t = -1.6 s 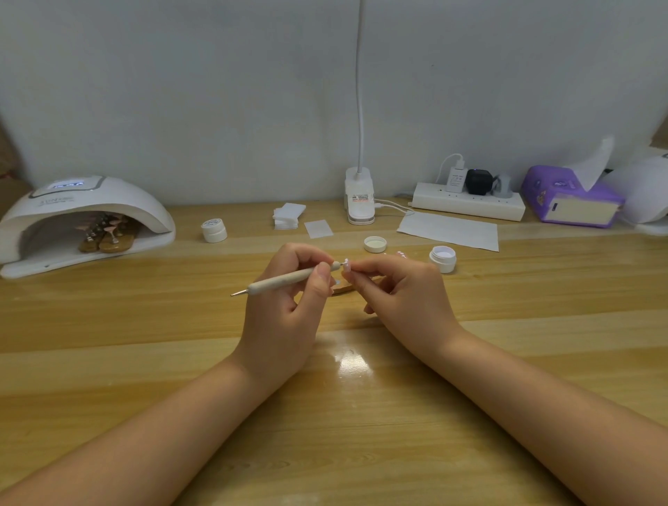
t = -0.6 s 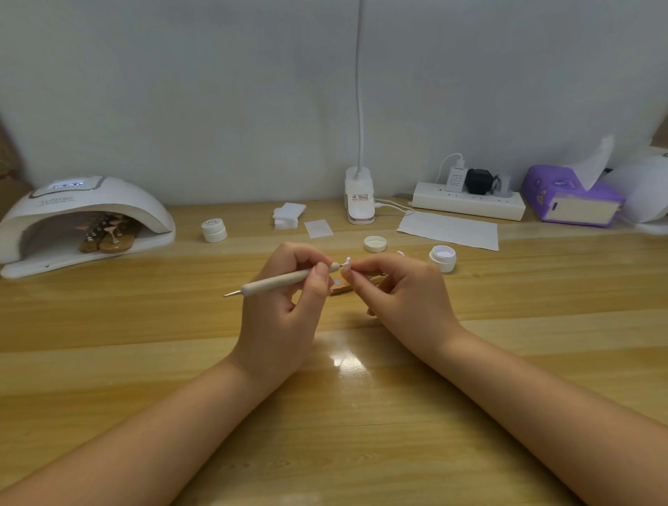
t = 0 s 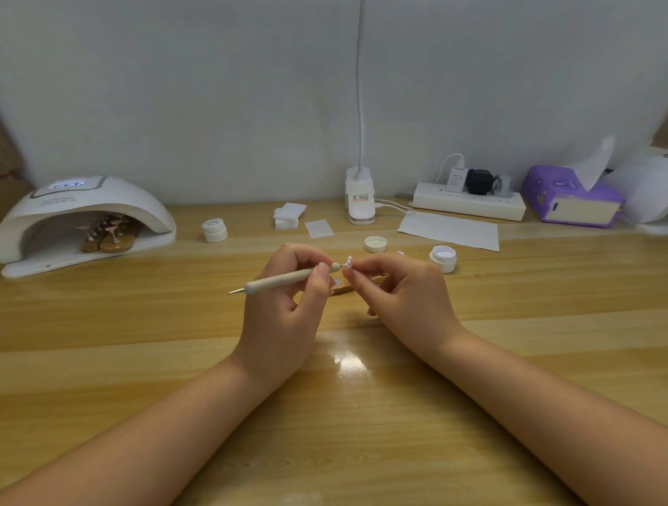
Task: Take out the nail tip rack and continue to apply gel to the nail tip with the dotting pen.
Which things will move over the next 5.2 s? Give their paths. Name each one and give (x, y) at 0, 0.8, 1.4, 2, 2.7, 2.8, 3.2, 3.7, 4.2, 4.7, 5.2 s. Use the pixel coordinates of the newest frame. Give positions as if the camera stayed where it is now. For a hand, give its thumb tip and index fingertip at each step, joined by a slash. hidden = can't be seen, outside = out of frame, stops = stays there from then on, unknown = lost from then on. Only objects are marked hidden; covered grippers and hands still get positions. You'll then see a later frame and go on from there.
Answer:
white dotting pen: (284, 280) (293, 293) (292, 290) (291, 290) (292, 289) (292, 289) (287, 288) (291, 289) (282, 266) (312, 270) (303, 271)
pink nail tip on metal stand: (349, 265) (351, 264) (351, 264) (351, 264) (351, 264) (351, 264) (353, 263) (353, 263) (355, 261) (348, 268) (342, 287)
left hand: (325, 263)/(332, 262) (326, 272)/(334, 267) (324, 269)/(333, 267) (325, 269)/(334, 269) (324, 269)/(334, 269) (324, 268)/(334, 268) (319, 263)/(328, 264) (324, 268)/(333, 266) (309, 248)/(315, 239) (323, 269)/(327, 239) (321, 260)/(324, 245)
right hand: (348, 273)/(343, 265) (350, 272)/(345, 263) (350, 273)/(345, 263) (349, 273)/(345, 264) (349, 273)/(345, 263) (349, 273)/(345, 262) (350, 272)/(345, 262) (351, 271)/(347, 262) (351, 270)/(348, 263) (347, 275)/(344, 272) (342, 288)/(339, 289)

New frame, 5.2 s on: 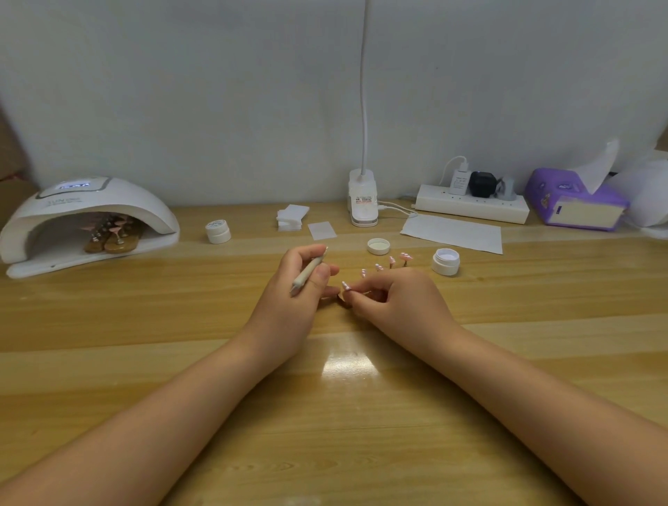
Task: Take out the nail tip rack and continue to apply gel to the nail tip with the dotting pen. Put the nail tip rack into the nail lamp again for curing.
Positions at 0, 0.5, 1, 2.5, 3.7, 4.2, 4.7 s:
white dotting pen: (307, 273) (305, 274) (306, 274) (300, 272) (271, 261) (336, 243) (557, 247)
pink nail tip on metal stand: (345, 289) (348, 290) (348, 287) (349, 290) (324, 268) (449, 197) hidden
narrow wooden rack with decorated nail tips: (374, 293) (374, 293) (374, 293) (374, 293) (358, 283) (481, 220) outside
left hand: (325, 262)/(328, 247) (325, 263)/(327, 246) (319, 269)/(324, 247) (313, 263)/(321, 246) (282, 247)/(291, 233) (356, 235)/(366, 210) (567, 244)/(596, 224)
right hand: (345, 290)/(342, 291) (360, 287)/(367, 295) (344, 286)/(340, 283) (407, 270)/(436, 281) (387, 293)/(401, 288) (504, 242)/(521, 248) outside

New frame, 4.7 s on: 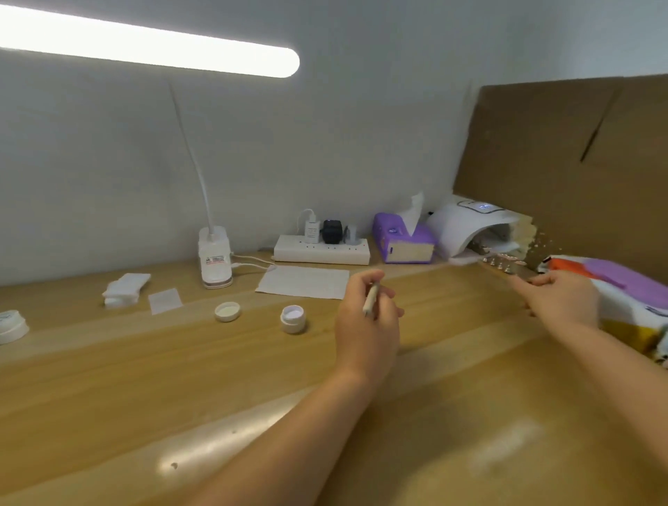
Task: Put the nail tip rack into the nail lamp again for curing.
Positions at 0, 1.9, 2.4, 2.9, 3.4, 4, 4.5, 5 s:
white dotting pen: (372, 298) (350, 299) (337, 299) (337, 301) (338, 299) (342, 305) (119, 356) (91, 338)
narrow wooden rack with decorated nail tips: (503, 268) (485, 251) (482, 249) (482, 249) (482, 249) (482, 249) (482, 249) hidden
left hand: (380, 293)/(392, 278) (363, 291)/(369, 278) (352, 290)/(359, 277) (351, 292)/(359, 279) (350, 291)/(359, 280) (348, 296)/(361, 284) (154, 326)/(146, 332) (4, 381)/(6, 330)
right hand: (509, 272)/(517, 293) (485, 252)/(489, 264) (474, 210)/(486, 197) (480, 204)/(479, 204) (469, 217)/(478, 204) (409, 244)/(404, 233) (152, 340)/(115, 319) (130, 332)/(74, 313)

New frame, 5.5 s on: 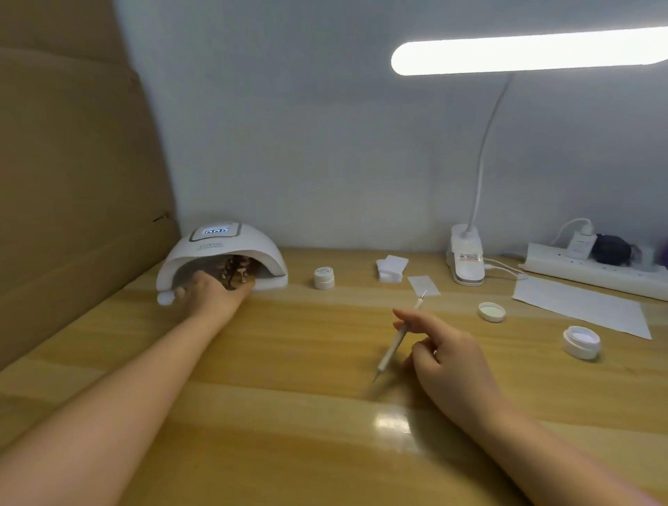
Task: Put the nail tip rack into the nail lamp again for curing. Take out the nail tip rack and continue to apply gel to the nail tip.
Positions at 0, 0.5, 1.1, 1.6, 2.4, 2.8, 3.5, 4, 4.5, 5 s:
white dotting pen: (398, 340) (392, 347) (391, 348) (503, 360) (479, 367) (462, 378) (396, 314) (393, 330) (399, 333) (405, 314)
rounded wooden nail tip rack: (242, 281) (242, 280) (263, 333) (442, 361) (570, 387) (570, 387) (510, 368) (549, 406) (557, 413) (557, 413)
narrow wooden rack with plain nail tips: (227, 280) (227, 275) (249, 321) (427, 340) (529, 355) stops
open white gel jar: (581, 342) (581, 342) (581, 342) (581, 342) (581, 342) (581, 342) (581, 342) (581, 342) (579, 341) (555, 322)
pink nail tip on metal stand: hidden hidden (290, 305) (462, 336) hidden hidden (499, 338) (523, 362) stops
left hand: (251, 282)/(202, 282) (252, 282)/(213, 280) (257, 341)/(211, 295) (413, 365)/(380, 289) (483, 392)/(482, 351) (481, 368)/(483, 359) (416, 305)/(424, 306) (406, 309)/(421, 314) (413, 314)/(434, 320) (425, 300)/(434, 301)
right hand: (420, 348)/(390, 310) (414, 352)/(383, 318) (410, 339)/(385, 320) (521, 348)/(499, 333) (511, 370)/(480, 329) (502, 382)/(479, 317) (513, 362)/(510, 309) (529, 354)/(527, 312) (559, 348)/(607, 305) (542, 332)/(581, 269)

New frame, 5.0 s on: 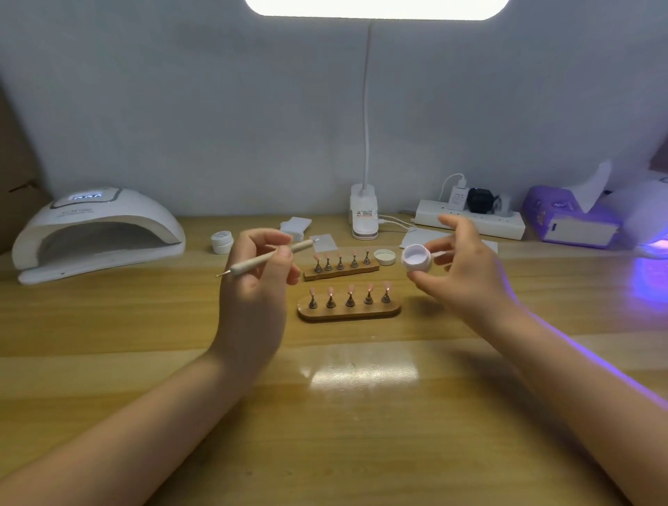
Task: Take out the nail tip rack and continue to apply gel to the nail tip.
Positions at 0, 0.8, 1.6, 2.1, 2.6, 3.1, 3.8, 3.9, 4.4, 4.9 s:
white dotting pen: (267, 258) (303, 241) (277, 233) (280, 236) (281, 239) (281, 265) (286, 283) (290, 285) (296, 288) (300, 290)
open white gel jar: (416, 259) (352, 285) (355, 281) (356, 281) (402, 268) (420, 281) stops
pink nail tip on metal stand: (386, 294) (386, 294) (386, 294) (386, 294) (386, 294) (386, 294) (387, 293) (387, 293) (388, 290) (367, 290)
left hand: (287, 243)/(295, 242) (329, 237)/(331, 244) (275, 208)/(295, 231) (293, 226)/(313, 233) (291, 235)/(315, 221) (297, 260)/(316, 247) (310, 274)/(318, 272) (312, 277)/(323, 273) (320, 282)/(331, 277) (338, 277)/(337, 277)
right hand: (407, 269)/(437, 211) (342, 310)/(362, 220) (344, 302)/(368, 220) (344, 305)/(375, 221) (388, 280)/(425, 225) (411, 285)/(444, 243) (385, 289)/(382, 289) (384, 290)/(380, 285) (388, 288)/(379, 289) (366, 293)/(361, 290)

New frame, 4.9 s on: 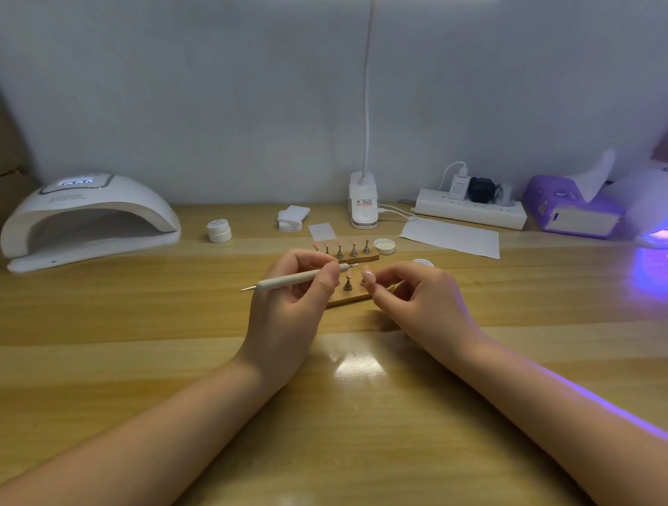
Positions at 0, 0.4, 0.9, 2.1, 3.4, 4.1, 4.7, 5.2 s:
white dotting pen: (300, 278) (307, 290) (306, 292) (307, 290) (305, 300) (305, 296) stops
left hand: (339, 264)/(338, 264) (343, 276)/(344, 270) (342, 278)/(347, 272) (345, 276)/(350, 275) (347, 279)/(352, 276) (344, 280)/(353, 276) (346, 279)/(354, 275) (342, 276)/(350, 271)

